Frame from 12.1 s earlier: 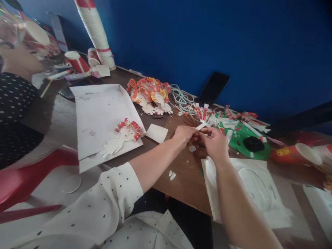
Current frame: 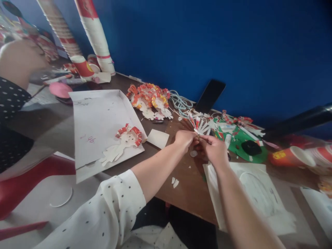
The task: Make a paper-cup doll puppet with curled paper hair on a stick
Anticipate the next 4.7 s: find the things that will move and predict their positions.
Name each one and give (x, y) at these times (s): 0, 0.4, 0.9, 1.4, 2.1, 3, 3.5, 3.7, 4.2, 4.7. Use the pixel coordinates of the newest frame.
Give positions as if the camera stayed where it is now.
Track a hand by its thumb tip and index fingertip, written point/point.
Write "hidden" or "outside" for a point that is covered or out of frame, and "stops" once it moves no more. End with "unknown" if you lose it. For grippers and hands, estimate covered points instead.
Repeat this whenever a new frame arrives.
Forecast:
white paper doll cutout with fanned hair strips: (201, 129) (203, 128) (203, 127) (204, 128) (204, 126) (204, 127) (203, 125) (203, 125) (201, 125) (211, 128)
thin wooden stick: (201, 138) (202, 137) (203, 138) (203, 138) (202, 139) (202, 136) (201, 138) (201, 138) (222, 144) (228, 135)
right hand: (198, 137)/(197, 136) (201, 138)/(197, 134) (199, 137)/(197, 135) (202, 138)/(198, 133) (202, 140)/(198, 134) (206, 140)/(202, 135) (203, 141)/(199, 136) (203, 141)/(200, 136) (220, 141)/(216, 140) (221, 134)/(221, 136)

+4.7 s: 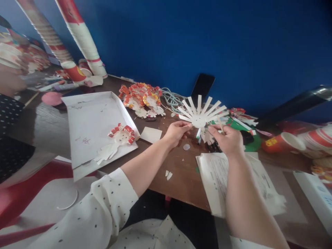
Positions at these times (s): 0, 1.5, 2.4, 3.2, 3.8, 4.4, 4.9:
thin wooden stick: (217, 127) (220, 120) (195, 150) stops
left hand: (193, 124)/(190, 127) (178, 128)/(179, 128) unknown
right hand: (210, 127)/(211, 128) (213, 122)/(212, 124) (184, 134)/(182, 127) (186, 134)/(185, 125) stops

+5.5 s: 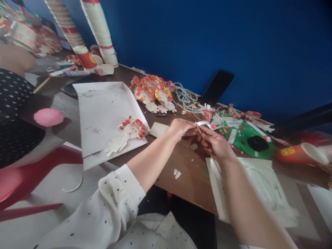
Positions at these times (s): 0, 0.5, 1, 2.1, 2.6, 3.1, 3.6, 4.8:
thin wooden stick: (209, 150) (208, 150) (208, 151) (206, 148) (204, 140) (203, 138) (211, 148) (207, 149)

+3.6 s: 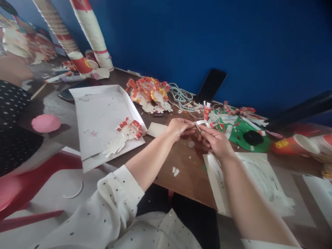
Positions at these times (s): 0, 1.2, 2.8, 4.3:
thin wooden stick: (207, 145) (204, 145) (201, 145) (200, 143)
right hand: (200, 132)/(196, 124) (197, 132)/(196, 126) (194, 128)/(193, 126) (191, 126)/(192, 126)

